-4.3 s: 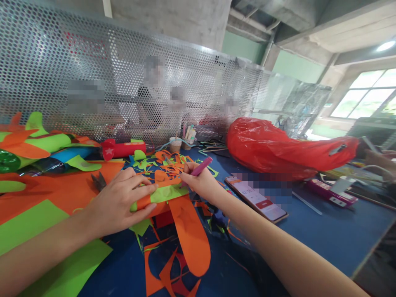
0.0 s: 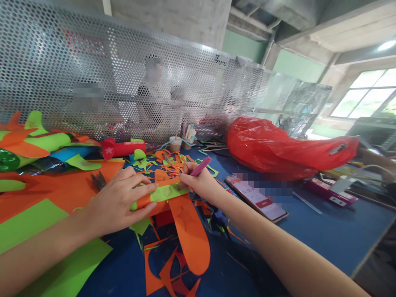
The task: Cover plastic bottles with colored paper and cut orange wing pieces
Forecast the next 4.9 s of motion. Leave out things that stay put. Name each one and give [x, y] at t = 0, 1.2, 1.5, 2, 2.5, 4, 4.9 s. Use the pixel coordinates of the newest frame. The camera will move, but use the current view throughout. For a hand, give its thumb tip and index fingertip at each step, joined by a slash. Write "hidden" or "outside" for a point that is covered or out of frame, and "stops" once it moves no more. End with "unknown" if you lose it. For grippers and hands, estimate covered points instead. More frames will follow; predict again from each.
right hand: [180, 177]/[188, 176] [178, 163]/[186, 175] [178, 174]/[188, 176] stops

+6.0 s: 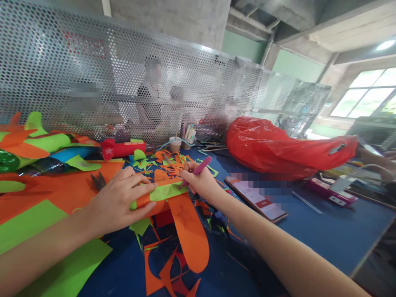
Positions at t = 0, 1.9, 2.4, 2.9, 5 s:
purple marker pen: [199, 169] [205, 169] [190, 186] [187, 181] [168, 211]
left hand: [153, 198]/[157, 189] [125, 202]/[132, 180] [134, 202]/[143, 182] [139, 211]/[146, 186] unknown
right hand: [180, 173]/[187, 175] [181, 154]/[185, 172] [167, 176]/[174, 180] [168, 175]/[176, 179] [150, 202]/[165, 209]

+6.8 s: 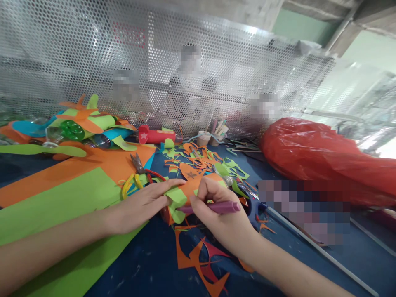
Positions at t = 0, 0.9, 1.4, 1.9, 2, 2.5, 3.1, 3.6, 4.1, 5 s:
purple marker pen: [210, 208] [213, 202] [217, 204] [207, 207] [207, 207] [215, 194] [211, 196] [212, 196] [211, 200] [212, 200]
right hand: [191, 198]/[205, 205] [196, 194]/[210, 202] [197, 196]/[211, 204] [188, 194]/[202, 203] [187, 194]/[202, 204] [197, 182]/[210, 192] [192, 186]/[206, 195] [194, 186]/[207, 196] [189, 190]/[203, 200] [188, 190]/[203, 201]

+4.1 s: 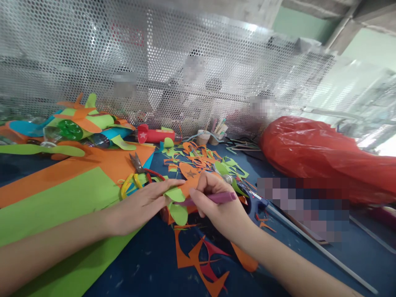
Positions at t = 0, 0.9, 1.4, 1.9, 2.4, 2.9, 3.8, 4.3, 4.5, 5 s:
right hand: [188, 189]/[203, 199] [187, 189]/[202, 200] [190, 188]/[203, 198] [189, 189]/[202, 199] [194, 184]/[207, 194] [193, 188]/[206, 197] [192, 189]/[205, 197] [193, 186]/[206, 195] stops

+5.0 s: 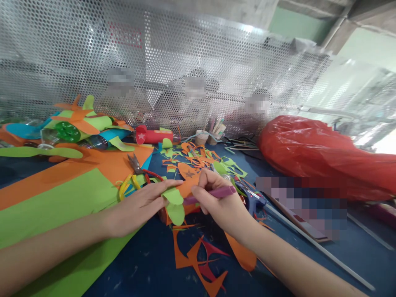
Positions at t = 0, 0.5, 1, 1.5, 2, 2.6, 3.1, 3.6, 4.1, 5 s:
purple marker pen: [210, 195] [211, 194] [212, 193] [211, 196] [210, 196] [210, 195] [211, 194] [211, 195] [210, 200] [222, 192]
left hand: [170, 195]/[180, 182] [171, 195]/[181, 182] [171, 195]/[180, 182] [172, 195]/[180, 182] [172, 194]/[180, 182] [171, 195]/[180, 182] [171, 195]/[180, 182] [170, 195]/[180, 182] [172, 194]/[181, 182] [171, 205]/[179, 176]
right hand: [192, 186]/[205, 194] [190, 186]/[204, 192] [194, 185]/[207, 192] [194, 187]/[206, 194] [193, 188]/[205, 197] [193, 187]/[208, 194] [194, 187]/[208, 194] [193, 187]/[208, 195] [185, 188]/[200, 202] [204, 172]/[211, 194]

